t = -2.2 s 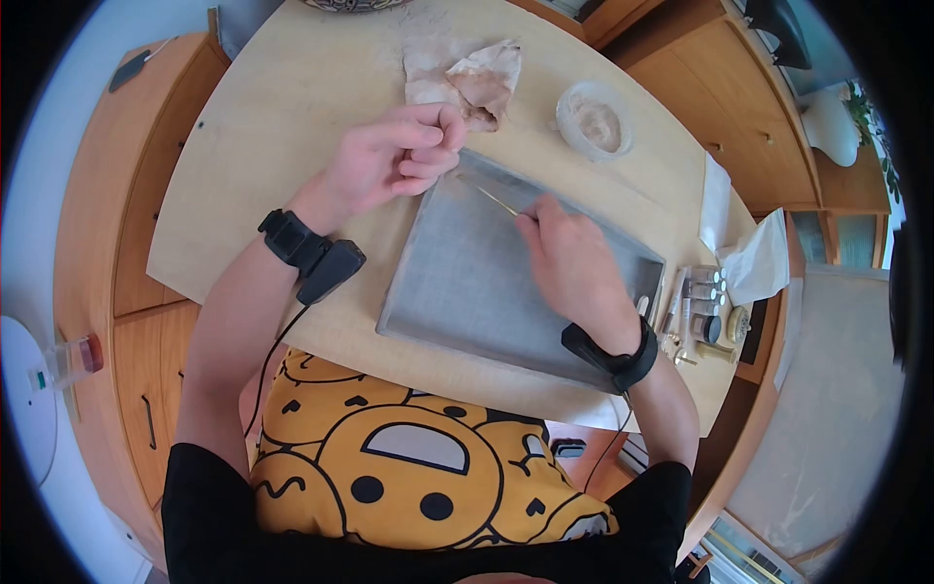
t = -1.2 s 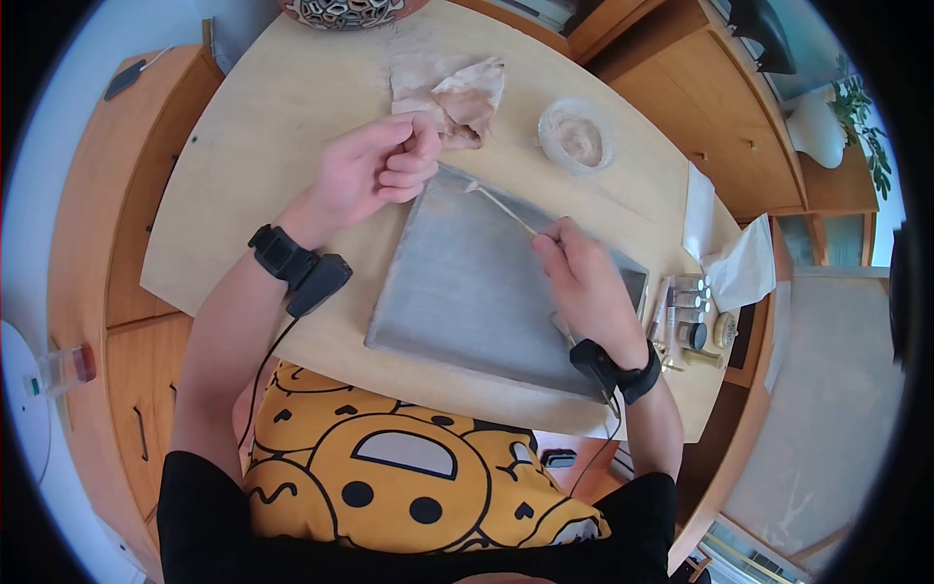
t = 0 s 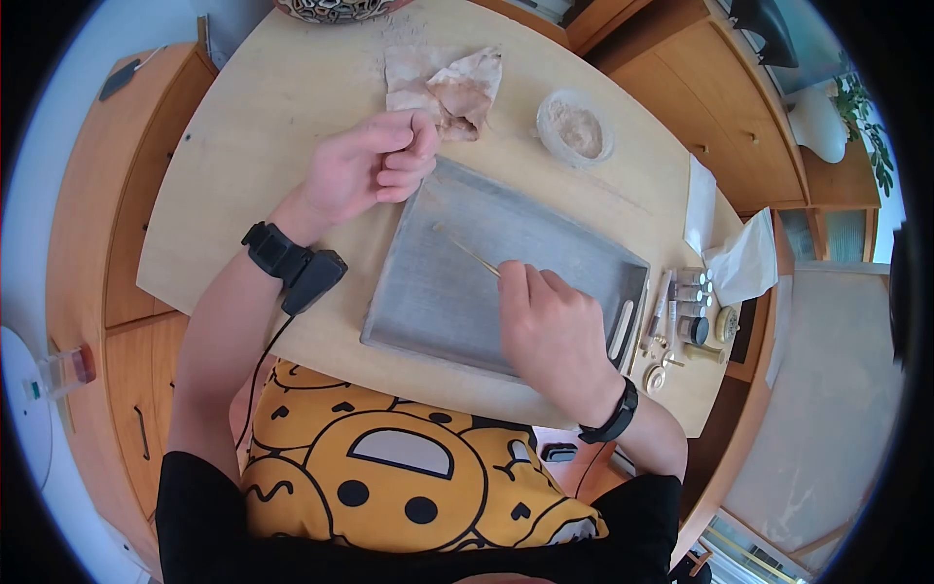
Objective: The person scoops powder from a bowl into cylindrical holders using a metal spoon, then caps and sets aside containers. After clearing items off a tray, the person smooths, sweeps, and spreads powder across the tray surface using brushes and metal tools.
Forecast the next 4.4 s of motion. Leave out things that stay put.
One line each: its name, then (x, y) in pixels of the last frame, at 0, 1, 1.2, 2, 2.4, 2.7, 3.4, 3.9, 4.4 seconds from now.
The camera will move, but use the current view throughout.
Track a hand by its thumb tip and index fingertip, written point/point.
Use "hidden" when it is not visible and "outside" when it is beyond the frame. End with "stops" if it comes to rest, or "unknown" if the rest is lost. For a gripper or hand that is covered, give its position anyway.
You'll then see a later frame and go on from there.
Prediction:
long thin brass spoon: (493, 270) (476, 238) (479, 230) (494, 225) (485, 244) (466, 240) (459, 159) (468, 141) (468, 153)
right hand: (517, 299)/(517, 289) (482, 256)/(497, 254) (492, 249)/(505, 245) (513, 227)/(513, 236) (497, 263)/(507, 253) (491, 261)/(485, 249) (459, 136)/(476, 159) (468, 113)/(482, 136) (472, 124)/(481, 152)

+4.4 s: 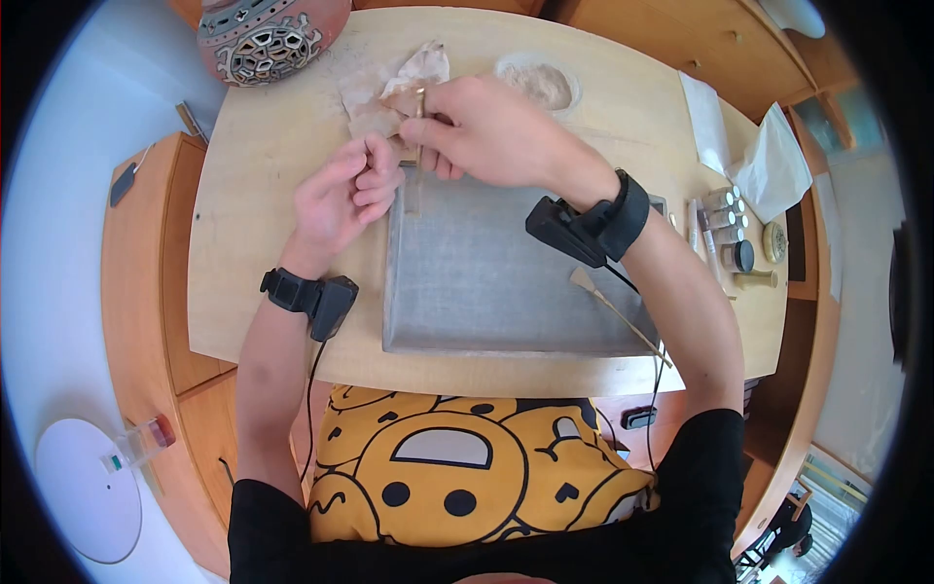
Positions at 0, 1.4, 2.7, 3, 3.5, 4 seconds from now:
long thin brass spoon: (419, 152) (411, 166) (426, 150) (427, 153) (441, 151) (449, 137)
right hand: (408, 125)/(433, 146) (403, 142)/(423, 146) (418, 130)/(441, 140) (420, 134)/(439, 141) (428, 131)/(449, 140) (441, 117)/(461, 125)

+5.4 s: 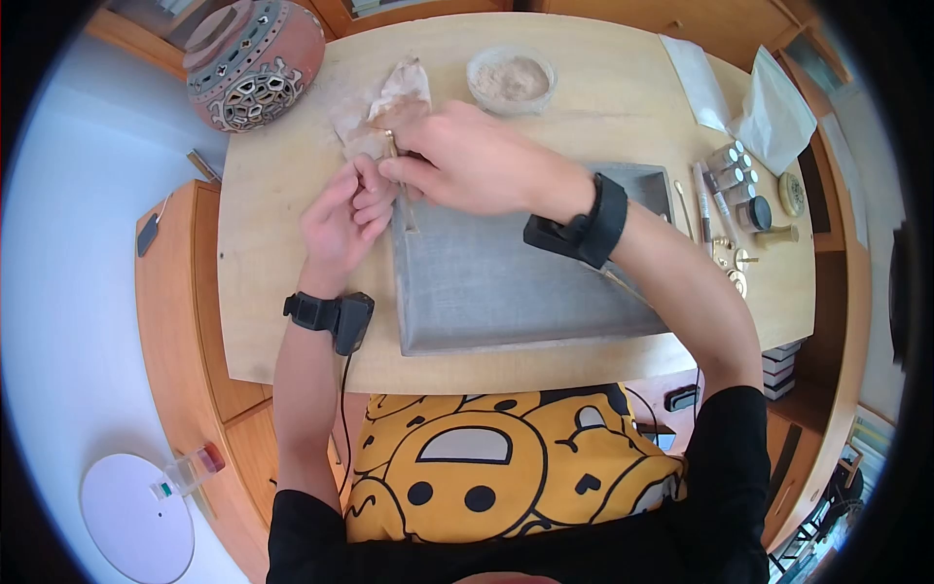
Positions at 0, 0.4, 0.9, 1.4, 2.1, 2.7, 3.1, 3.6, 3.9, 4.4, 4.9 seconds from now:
long thin brass spoon: (401, 182) (405, 152) (403, 149) (405, 154) (482, 164) (517, 205) (534, 204) (551, 205) (514, 183) (488, 183) (501, 186)
right hand: (386, 161)/(419, 162) (391, 115)/(421, 132) (389, 111)/(414, 126) (391, 127)/(417, 132) (474, 172)/(487, 181) (539, 211)/(549, 206) (547, 212)/(557, 208) (567, 211)/(580, 209) (529, 188)/(544, 185) (503, 188)/(520, 185) (517, 182)/(535, 187)

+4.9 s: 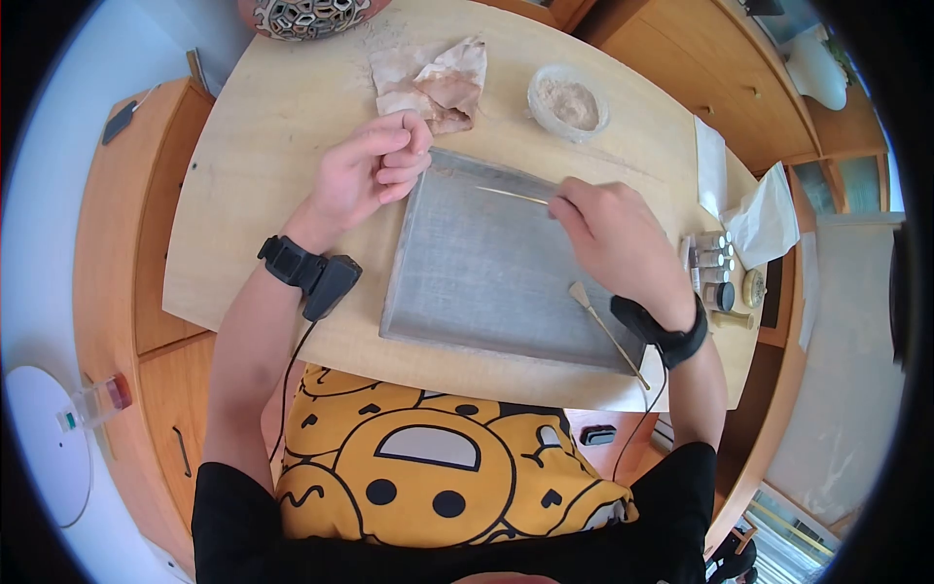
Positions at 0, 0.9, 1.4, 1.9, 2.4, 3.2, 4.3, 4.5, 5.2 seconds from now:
long thin brass spoon: (541, 201) (532, 212) (518, 200) (553, 233) (534, 187) (516, 178) (537, 183) (590, 147) (627, 138)
right hand: (561, 205)/(570, 214) (544, 228)/(557, 229) (531, 213)/(544, 216) (564, 245)/(577, 249) (552, 196)/(563, 196) (530, 187)/(546, 186) (556, 195)/(569, 195) (610, 166)/(618, 167) (639, 149)/(650, 152)

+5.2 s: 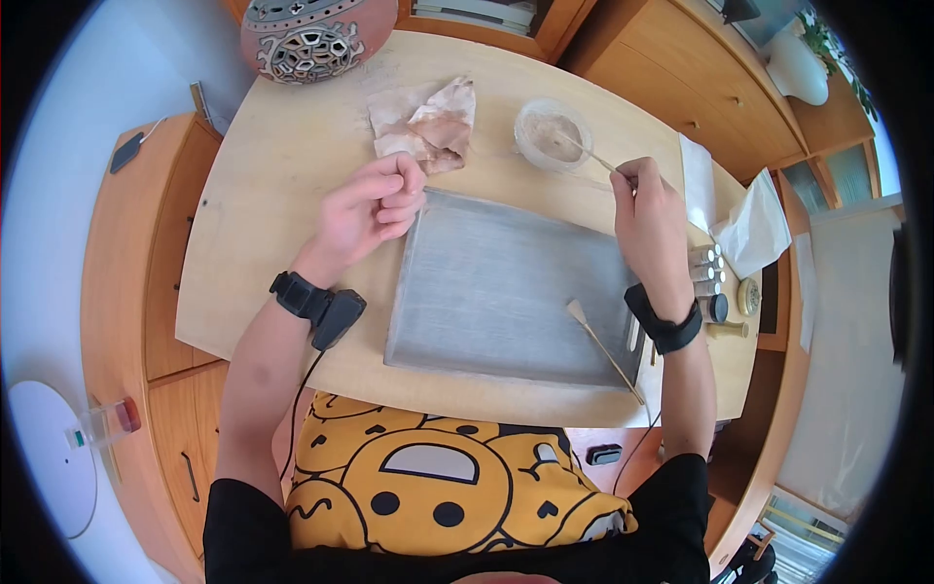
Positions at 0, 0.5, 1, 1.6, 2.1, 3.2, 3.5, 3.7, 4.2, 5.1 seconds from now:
long thin brass spoon: (607, 165) (511, 225) (488, 214) (503, 216) (617, 162) (486, 204) (486, 208) (489, 208) (533, 198) (531, 239)
right hand: (619, 175)/(629, 177) (525, 231)/(540, 227) (500, 223)/(516, 218) (523, 223)/(530, 222) (630, 172)/(636, 175) (500, 210)/(515, 206) (499, 214)/(520, 212) (501, 216)/(520, 214) (550, 209)/(564, 206) (540, 246)/(553, 240)

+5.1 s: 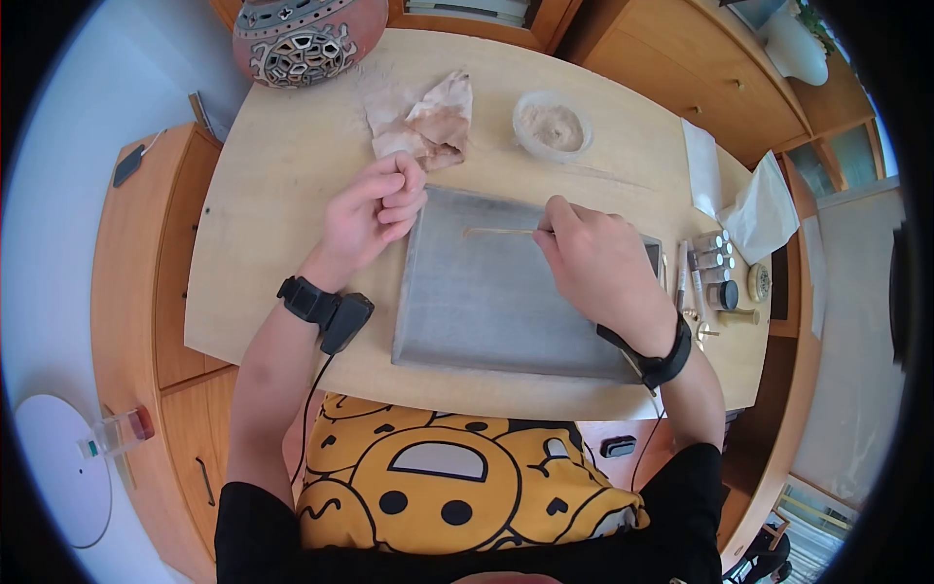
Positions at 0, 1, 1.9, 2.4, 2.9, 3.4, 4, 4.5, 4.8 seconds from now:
long thin brass spoon: (533, 232) (491, 204) (549, 231) (522, 222) (503, 218) (488, 213) (533, 208) (563, 176) (515, 229)
right hand: (542, 239)/(555, 232) (501, 214)/(520, 207) (557, 239)/(577, 237) (532, 233)/(551, 227) (515, 227)/(531, 221) (496, 224)/(513, 216) (538, 219)/(553, 214) (590, 181)/(603, 182) (523, 239)/(536, 234)

